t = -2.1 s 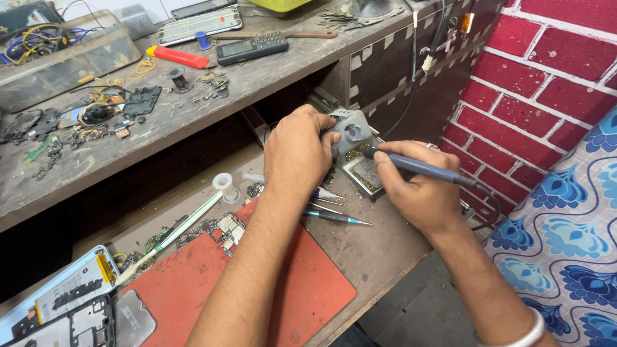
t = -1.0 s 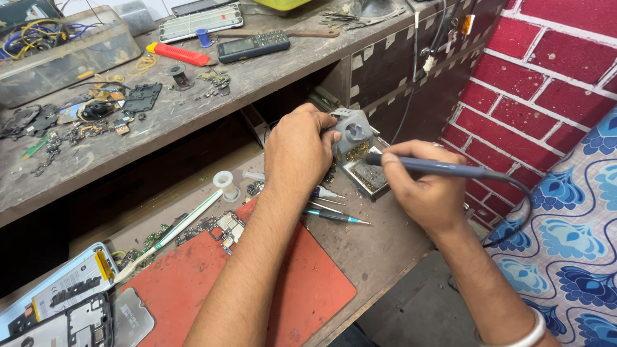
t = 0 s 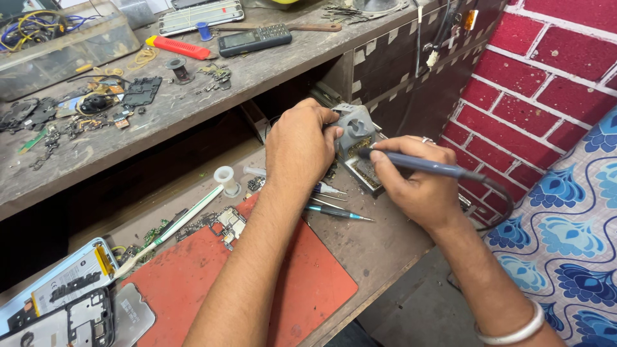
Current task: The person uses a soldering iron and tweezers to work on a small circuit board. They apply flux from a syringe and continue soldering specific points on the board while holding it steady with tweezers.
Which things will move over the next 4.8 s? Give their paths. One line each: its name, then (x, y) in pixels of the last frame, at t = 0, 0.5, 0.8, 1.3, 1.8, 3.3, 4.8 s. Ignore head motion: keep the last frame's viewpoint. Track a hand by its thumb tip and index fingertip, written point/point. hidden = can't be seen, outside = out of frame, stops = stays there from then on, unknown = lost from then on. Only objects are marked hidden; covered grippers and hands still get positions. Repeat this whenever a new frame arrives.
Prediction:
blue-grey soldering iron: (420, 165) (411, 166) (409, 166) (419, 161) (420, 160) (421, 163) (373, 216)
left hand: (339, 130)/(337, 119) (340, 129)/(336, 118) (341, 129)/(336, 117) (340, 129)/(336, 118) (340, 130)/(335, 118) (339, 129)/(336, 117) (223, 300)/(220, 290)
right hand: (378, 154)/(376, 147) (376, 154)/(377, 148) (376, 155)/(378, 149) (382, 149)/(381, 143) (382, 148)/(382, 140) (387, 149)/(384, 147) (338, 215)/(323, 208)

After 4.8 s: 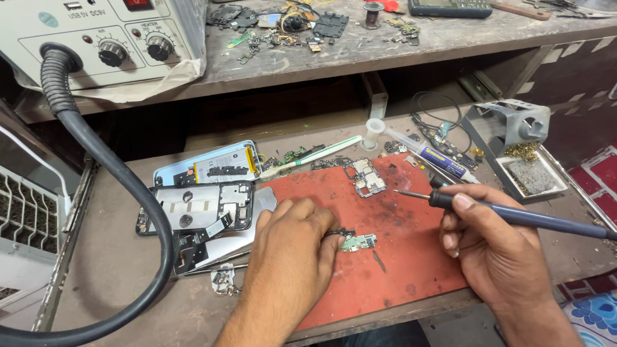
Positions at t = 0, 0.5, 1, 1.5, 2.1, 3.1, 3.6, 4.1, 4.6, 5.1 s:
blue-grey soldering iron: (511, 215) (491, 216) (488, 217) (488, 216) (490, 213) (494, 212) (520, 214) (523, 218) (516, 209) (496, 206)
phone motherboard with silver shields: (365, 177) (365, 177) (365, 177) (365, 177) (355, 185) (344, 184) (382, 219) (382, 219) (375, 226) (361, 222)
narrow green circuit board: (358, 243) (358, 243) (344, 248) (345, 240) (346, 238) (346, 238) (339, 235) (333, 231) (325, 240) (317, 249)
small black circuit board: (340, 233) (317, 228) (295, 242) stops
black-handled metal tweezers: (217, 265) (217, 265) (217, 265) (217, 265) (217, 265) (217, 265) (217, 265) (217, 265) (217, 265) (239, 282)
left hand: (334, 240)/(332, 230) (316, 234)/(318, 226) (329, 256)/(325, 254) (332, 242)/(326, 243) (359, 201)/(342, 166) (351, 196)/(324, 168) (389, 247)/(368, 189) (336, 244)/(327, 219) (371, 249)/(365, 216) (234, 287)/(230, 279)
right hand: (466, 201)/(448, 190) (446, 206)/(431, 197) (447, 207)/(429, 196) (446, 206)/(430, 195) (452, 201)/(436, 193) (459, 195)/(443, 191) (496, 185)/(475, 182) (499, 186)/(478, 182) (496, 186)/(474, 187) (482, 189)/(464, 193)

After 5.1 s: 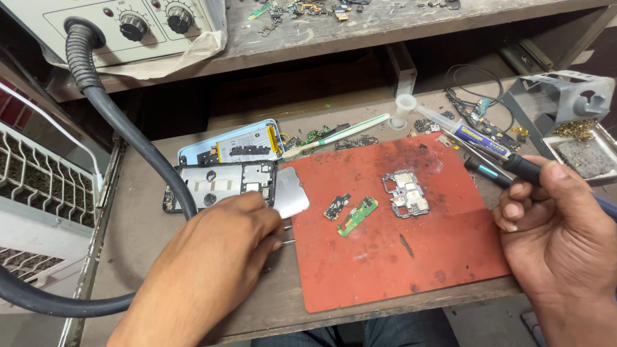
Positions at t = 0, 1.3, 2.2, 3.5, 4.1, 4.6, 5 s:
blue-grey soldering iron: (574, 192) (605, 211) (591, 205) (568, 206) (566, 203) stops
black-handled metal tweezers: (282, 236) hidden (364, 133) (394, 159) stops
left hand: (273, 244)/(270, 236) (333, 243)/(358, 189) (368, 158)/(360, 145) (409, 185)/(401, 180) stops
right hand: (558, 171)/(533, 174) (577, 172)/(547, 166) (555, 177)/(532, 166) (473, 206)/(466, 188) stops

